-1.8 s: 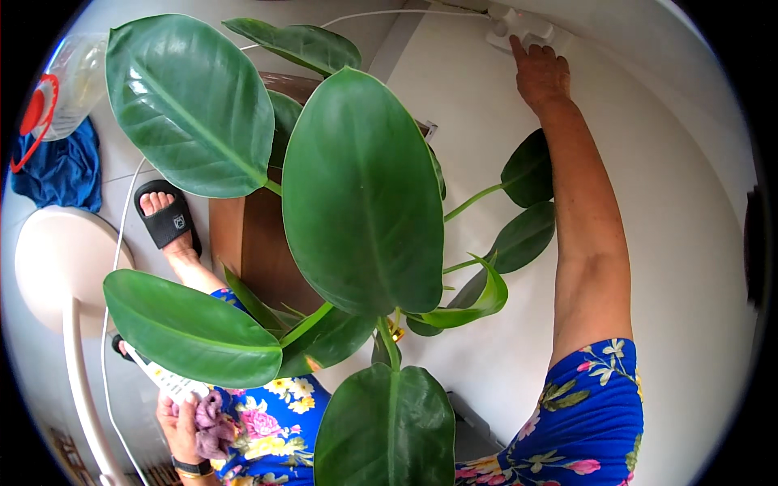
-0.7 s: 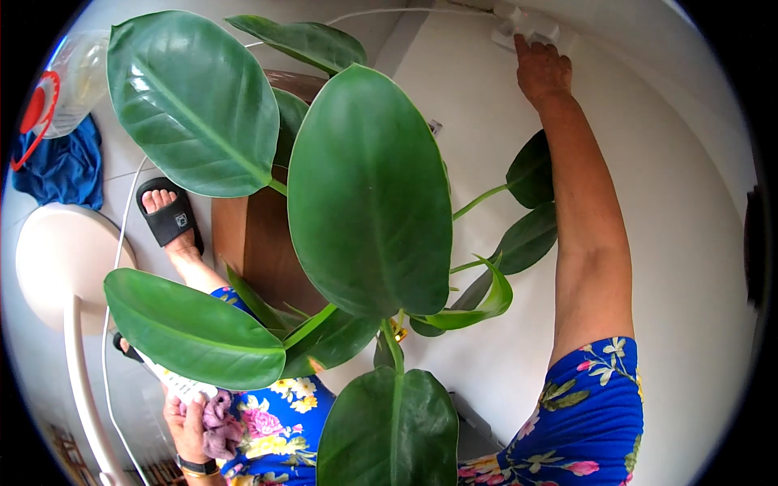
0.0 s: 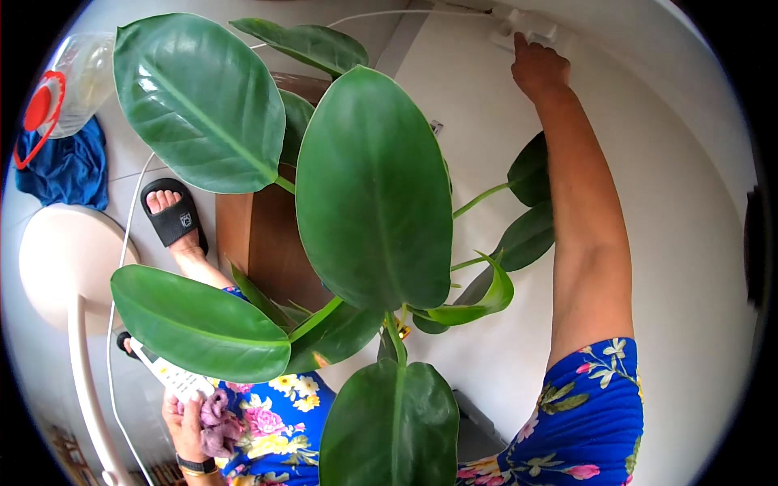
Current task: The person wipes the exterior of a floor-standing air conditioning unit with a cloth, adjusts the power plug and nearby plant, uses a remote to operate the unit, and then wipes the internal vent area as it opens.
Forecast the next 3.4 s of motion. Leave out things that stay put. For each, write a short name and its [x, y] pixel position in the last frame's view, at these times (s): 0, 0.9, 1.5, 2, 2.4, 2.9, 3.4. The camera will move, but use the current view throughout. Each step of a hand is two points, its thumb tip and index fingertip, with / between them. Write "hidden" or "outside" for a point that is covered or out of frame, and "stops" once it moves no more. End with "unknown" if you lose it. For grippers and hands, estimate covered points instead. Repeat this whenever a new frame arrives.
white remote control: [173, 373] [169, 368] [181, 354] [279, 430] outside outside outside
pink cleaning cloth: [218, 423] [219, 431] [225, 433] outside outside outside outside
left hand: [191, 394]/[185, 379] [193, 403]/[187, 387] [200, 395]/[198, 379] [285, 458]/[280, 426] outside outside unknown
right hand: [527, 61]/[518, 32] [467, 26]/[475, 7] outside [364, 321]/[324, 262] outside outside unknown

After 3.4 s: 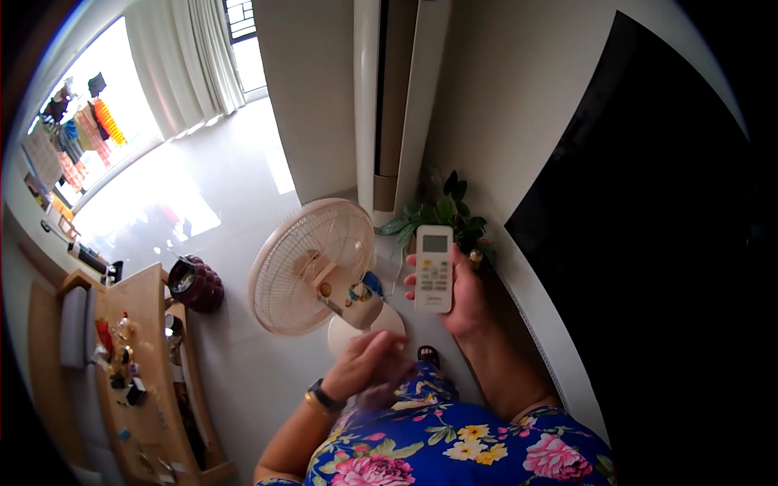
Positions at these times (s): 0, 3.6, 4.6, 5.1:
white remote control: [434, 269] [446, 410] [477, 342] [491, 337]
pink cleaning cloth: [384, 386] hidden [378, 458] [382, 457]
right hand: [454, 249]/[420, 251] [452, 397]/[442, 389] [485, 342]/[482, 342] [496, 337]/[495, 337]

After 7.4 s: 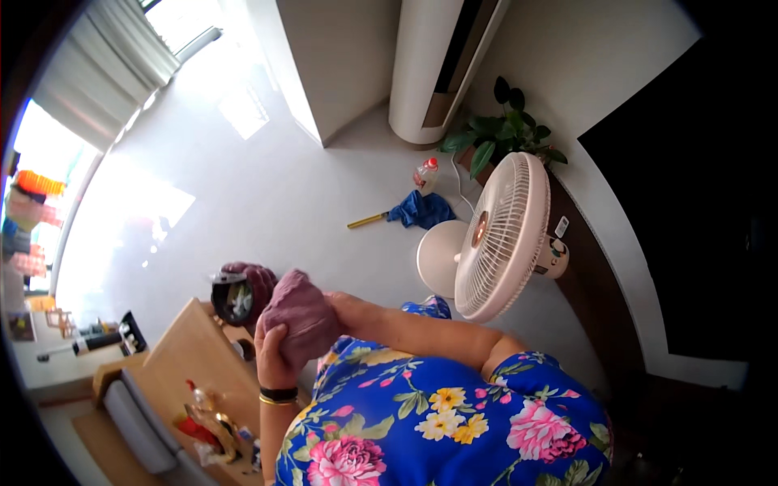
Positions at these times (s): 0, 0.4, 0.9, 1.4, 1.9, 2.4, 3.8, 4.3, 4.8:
pink cleaning cloth: [300, 318] [266, 261] [283, 263] [285, 230] [281, 226] [284, 227] [391, 3] outside outside
blue cloth duster with yellow handle: [419, 210] [419, 210] [419, 210] [419, 210] [418, 207] [433, 178] [265, 1] outside outside
left hand: [279, 326]/[277, 306] [247, 251]/[252, 238] [282, 250]/[276, 252] [279, 221]/[276, 222] [274, 218]/[272, 217] [293, 221]/[292, 221] [301, 1]/outside [311, 2]/[315, 12] outside/[315, 6]
right hand: [309, 292]/[299, 309] [345, 232]/[344, 242] [386, 234]/[385, 241] [384, 235]/[389, 245] [382, 230]/[382, 237] [401, 230]/[404, 234] outside outside outside

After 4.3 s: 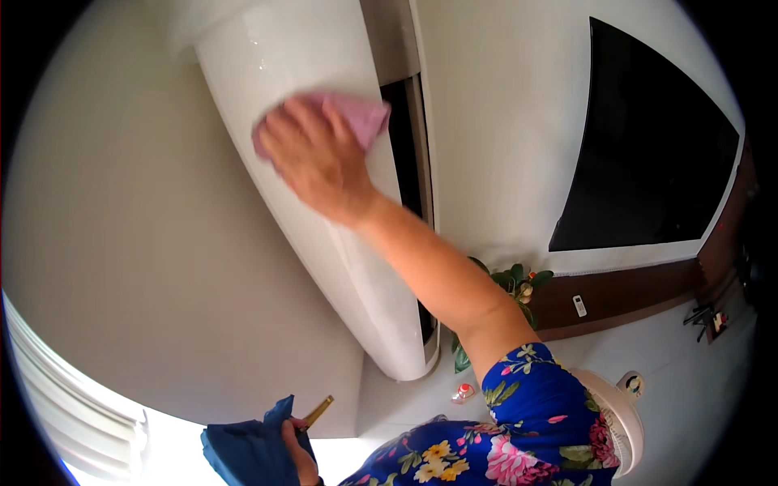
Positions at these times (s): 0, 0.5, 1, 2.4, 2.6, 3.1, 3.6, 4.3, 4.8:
pink cleaning cloth: [334, 122] [333, 180] [390, 297] [460, 163] [417, 133] [416, 139] [422, 249] [418, 405] [386, 363]
blue cloth duster with yellow handle: [253, 450] [252, 444] [264, 426] [286, 413] [284, 413] [269, 418] [286, 393] [306, 362] [301, 367]
left hand: [285, 419]/[300, 426] [280, 418]/[294, 422] [290, 407]/[302, 412] [302, 398]/[310, 403] [299, 400]/[305, 403] [283, 407]/[296, 412] [287, 401]/[303, 409] [297, 391]/[306, 399] [288, 395]/[301, 407]
right hand: [283, 162]/[266, 132] [288, 217]/[276, 200] [364, 321]/[345, 313] [472, 149]/[473, 134] [481, 153]/[466, 136] [433, 149]/[405, 156] [429, 234]/[413, 239] [428, 383]/[426, 389] [396, 354]/[393, 355]

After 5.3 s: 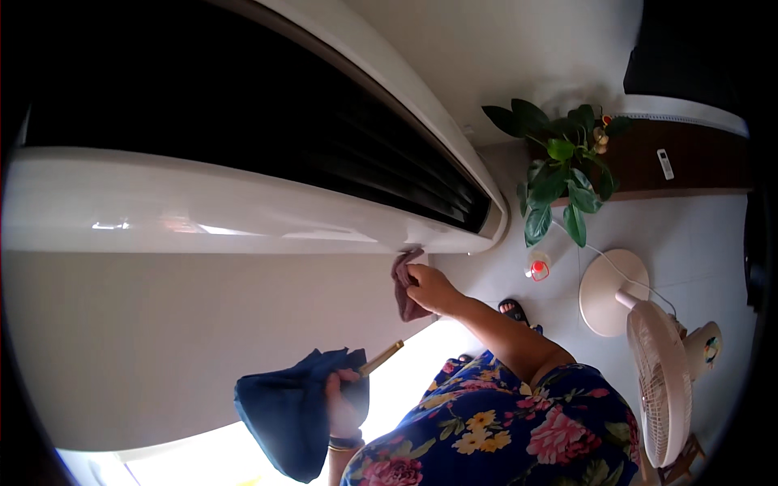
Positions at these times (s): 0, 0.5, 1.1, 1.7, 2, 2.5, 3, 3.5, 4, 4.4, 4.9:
pink cleaning cloth: [406, 286] [392, 311] [410, 347] [381, 427] [379, 440] [366, 464] [391, 466] [395, 466] [360, 465] [329, 450] [257, 413]
blue cloth duster with yellow handle: [294, 407] [309, 389] [307, 389] [324, 427] [315, 440] [304, 442] [311, 425] [314, 360] [273, 394] [236, 389] [211, 344]
left hand: [331, 375]/[342, 372] [330, 362]/[345, 360] [333, 368]/[332, 360] [349, 404]/[355, 396] [346, 423]/[357, 422] [330, 446]/[339, 444] [364, 447]/[363, 432] [356, 448]/[369, 443] [330, 460]/[336, 452] [305, 440]/[306, 436] [240, 398]/[239, 395]
right hand: [410, 287]/[409, 281] [387, 306]/[386, 287] [406, 349]/[395, 342] [363, 424]/[356, 415] [353, 429]/[351, 419] [370, 440]/[371, 431] [393, 427]/[398, 417] [384, 423]/[380, 419] [326, 422]/[324, 422] [292, 422]/[286, 415] [260, 388]/[257, 380]

